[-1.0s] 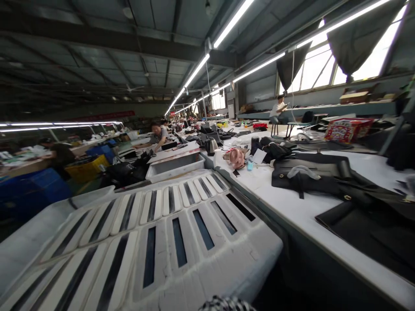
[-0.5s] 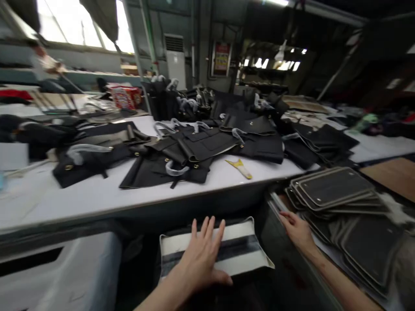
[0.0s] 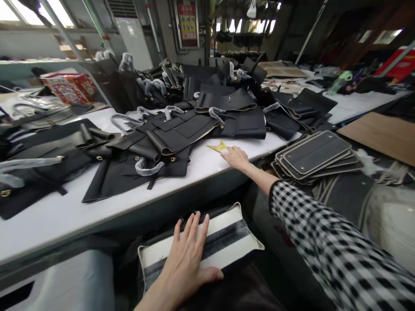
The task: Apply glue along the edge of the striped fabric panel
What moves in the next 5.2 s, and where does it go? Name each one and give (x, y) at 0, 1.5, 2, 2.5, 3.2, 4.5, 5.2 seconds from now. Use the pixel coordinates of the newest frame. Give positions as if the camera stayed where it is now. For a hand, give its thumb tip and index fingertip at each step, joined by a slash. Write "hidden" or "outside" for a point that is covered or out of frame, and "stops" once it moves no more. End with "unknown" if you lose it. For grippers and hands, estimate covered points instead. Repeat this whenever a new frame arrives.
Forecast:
yellow forked scraper tool: (221, 149) hidden hidden (289, 269) (269, 260) (260, 249) (247, 248)
black bag with white striped panel: (204, 247) (213, 249) (212, 249) (213, 246) (215, 240) (215, 241) (210, 247)
left hand: (217, 276)/(208, 218) (287, 239)/(274, 239) (284, 242)/(270, 240) (259, 246)/(270, 236) (256, 241)/(272, 232) (251, 239)/(258, 237) (268, 240)/(257, 225)

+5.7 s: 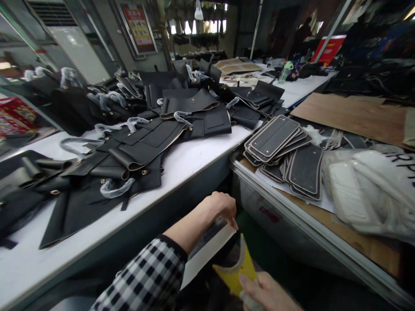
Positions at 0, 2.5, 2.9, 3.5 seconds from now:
yellow forked scraper tool: (242, 276) hidden hidden (221, 195)
black bag with white striped panel: (201, 249) (189, 247) stops
left hand: (238, 234)/(234, 221) (210, 203)/(213, 204) (211, 205)/(212, 202) (211, 206)/(207, 192)

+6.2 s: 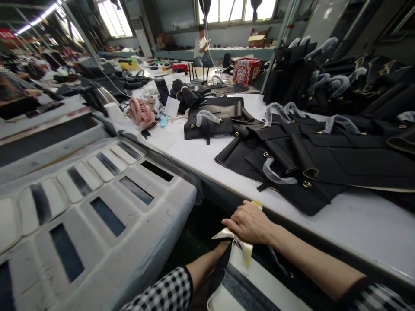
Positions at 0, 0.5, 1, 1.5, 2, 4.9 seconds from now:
yellow forked scraper tool: (244, 242) (243, 242) (247, 246) (250, 256) (257, 261) outside
black bag with white striped panel: (259, 302) (258, 305) (261, 310) outside outside outside
left hand: (238, 229)/(240, 232) (236, 258)/(232, 234) (234, 254)/(233, 239) (234, 253)/(234, 251) (226, 231)/(245, 240) (241, 254)/(250, 245)
right hand: (223, 219)/(238, 228) (222, 224)/(237, 230) (224, 228)/(239, 234) (227, 234)/(242, 243) (240, 238)/(253, 251) (204, 303)/outside

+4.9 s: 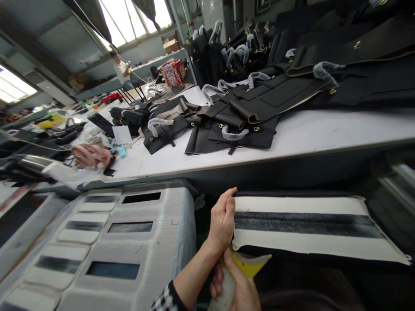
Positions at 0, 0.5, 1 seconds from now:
yellow forked scraper tool: (246, 267) (247, 263) (249, 257)
black bag with white striped panel: (305, 225) (301, 223) (293, 218)

